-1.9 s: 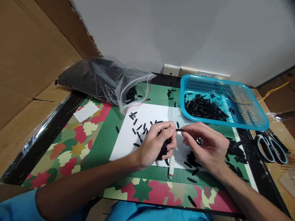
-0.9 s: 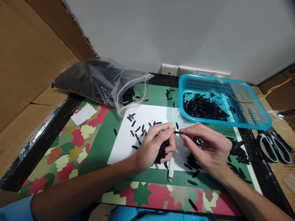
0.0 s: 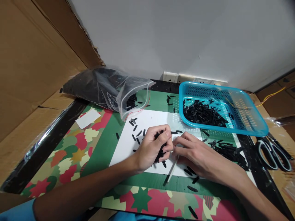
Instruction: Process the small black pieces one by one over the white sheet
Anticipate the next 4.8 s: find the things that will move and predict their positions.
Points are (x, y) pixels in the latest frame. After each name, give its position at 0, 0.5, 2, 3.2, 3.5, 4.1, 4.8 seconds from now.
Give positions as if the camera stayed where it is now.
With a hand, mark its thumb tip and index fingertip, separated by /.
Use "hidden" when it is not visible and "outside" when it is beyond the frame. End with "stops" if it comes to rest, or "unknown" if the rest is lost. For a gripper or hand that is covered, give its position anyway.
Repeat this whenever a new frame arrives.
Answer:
white-handled craft knife: (175, 161) (177, 163) (227, 134) (223, 136) (222, 137) (220, 156) (229, 156)
handful of small black pieces: (159, 149) (159, 147) (162, 143) (163, 143) (163, 143) stops
left hand: (176, 130)/(165, 143) (173, 128)/(163, 140) (178, 136)/(168, 145) (179, 141)/(169, 148) stops
right hand: (177, 157)/(178, 163) (180, 157)/(179, 161) (211, 129)/(211, 139) (209, 132)/(208, 140) (206, 134)/(202, 139) (187, 143)/(182, 139) (189, 138)/(187, 134)

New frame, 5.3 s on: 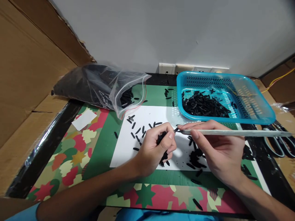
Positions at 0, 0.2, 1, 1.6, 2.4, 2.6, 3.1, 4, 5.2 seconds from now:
white-handled craft knife: (230, 133) (227, 131) (226, 130) (196, 178) (173, 155) (173, 155) (191, 162) (213, 135) (190, 148)
small black piece: (176, 130) (175, 130) (176, 129) (175, 128) (173, 126) (171, 125) (168, 120) (172, 126) (170, 123)
left hand: (178, 134)/(170, 144) (178, 135)/(169, 144) (178, 134)/(169, 145) (177, 130)/(171, 143) (177, 127)/(165, 141) (175, 127)/(164, 139) (170, 123)/(162, 137) (172, 132)/(167, 141) (172, 128)/(166, 140)
right hand: (190, 132)/(188, 134) (188, 131)/(186, 133) (188, 130)/(185, 132) (180, 143)/(175, 144) (179, 135)/(174, 133) (175, 139)/(172, 137) (184, 139)/(178, 142) (186, 130)/(191, 136) (180, 131)/(178, 134)

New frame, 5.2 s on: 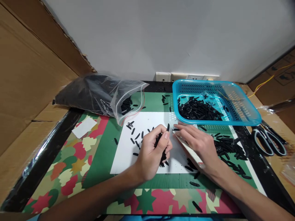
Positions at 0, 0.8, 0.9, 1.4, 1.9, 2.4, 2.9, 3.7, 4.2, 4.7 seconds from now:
white-handled craft knife: (188, 151) (174, 164) stops
handful of small black pieces: (161, 149) (164, 158) (164, 157) (162, 154) (166, 157) (161, 151) (161, 153) (163, 154) stops
small black piece: (168, 128) (176, 137) (176, 136) hidden hidden hidden hidden hidden hidden hidden
left hand: (170, 132)/(165, 144) (180, 137)/(171, 148) (178, 135)/(170, 147) (167, 125)/(173, 148) (171, 129)/(176, 151) (166, 124)/(169, 145) (173, 131)/(169, 148) (176, 135)/(170, 150) (178, 136)/(171, 151) (180, 135)/(172, 152)
right hand: (178, 135)/(176, 138) (181, 136)/(174, 134) (182, 138)/(174, 133) (198, 112)/(194, 104) (176, 142)/(172, 146) (182, 138)/(179, 139) (178, 141)/(177, 135) (176, 140)/(177, 145) (172, 146)/(177, 147) (174, 147)/(179, 149)

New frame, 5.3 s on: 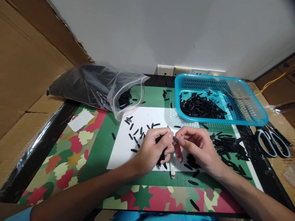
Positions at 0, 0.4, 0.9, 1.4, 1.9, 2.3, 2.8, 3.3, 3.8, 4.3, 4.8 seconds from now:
left hand: (179, 132)/(168, 148) (178, 133)/(168, 148) (177, 137)/(166, 148) (176, 137)/(167, 148) (169, 126)/(177, 150) (172, 125)/(171, 145) (175, 129)/(176, 147) (174, 130)/(169, 148) (181, 136)/(172, 152) (178, 134)/(170, 149) (174, 133)/(169, 146)
right hand: (177, 140)/(176, 146) (178, 143)/(177, 144) (179, 143)/(177, 142) (181, 143)/(179, 143) (192, 143)/(193, 138) (173, 146)/(168, 142) (182, 135)/(183, 138) (179, 134)/(177, 134) (180, 134)/(181, 145) (180, 134)/(179, 141) (180, 135)/(179, 139)

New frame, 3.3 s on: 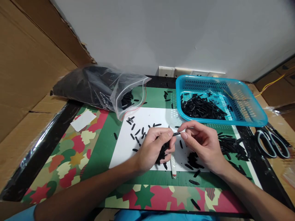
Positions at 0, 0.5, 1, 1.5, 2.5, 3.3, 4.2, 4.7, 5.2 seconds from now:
handful of small black pieces: (163, 152) (165, 153) (162, 151) (162, 152) (160, 162) (159, 149) (163, 152) stops
small black piece: hidden hidden hidden hidden hidden (181, 127) (179, 131) (179, 132) (179, 134)
left hand: (175, 130)/(170, 148) (183, 135)/(173, 151) (180, 133)/(172, 149) (176, 132)/(171, 146) (177, 152)/(172, 162) (172, 126)/(169, 128) (176, 128)/(172, 141) (176, 128)/(172, 144) (177, 130)/(173, 146)
right hand: (181, 133)/(178, 134) (181, 134)/(182, 144) (182, 134)/(181, 141) (182, 135)/(181, 139) (179, 143)/(171, 142) (188, 132)/(184, 131) (184, 135)/(182, 134) (185, 133)/(183, 136) (185, 133)/(185, 141)

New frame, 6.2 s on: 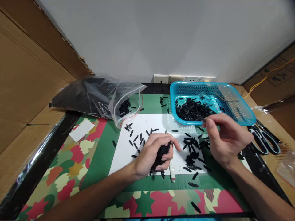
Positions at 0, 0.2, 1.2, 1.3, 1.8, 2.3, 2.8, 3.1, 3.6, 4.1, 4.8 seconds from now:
small black piece: (204, 120) (183, 133) (185, 132) hidden hidden hidden hidden hidden hidden hidden hidden
left hand: (173, 135)/(179, 151) (173, 134)/(177, 150) (172, 133)/(174, 150) (171, 134)/(174, 148) (173, 130)/(176, 134) (173, 131)/(172, 137) (173, 130)/(169, 144) (173, 130)/(168, 144) (172, 130)/(168, 143) (173, 132)/(169, 141) (174, 134)/(170, 141)
right hand: (208, 121)/(205, 126) (190, 135)/(188, 138) (191, 136)/(188, 136) (198, 124)/(196, 121) (176, 147)/(168, 146) (179, 138)/(178, 140) (180, 138)/(178, 134) (180, 137)/(177, 138) (180, 137)/(178, 138) (180, 138)/(178, 138) (177, 140)/(178, 137)

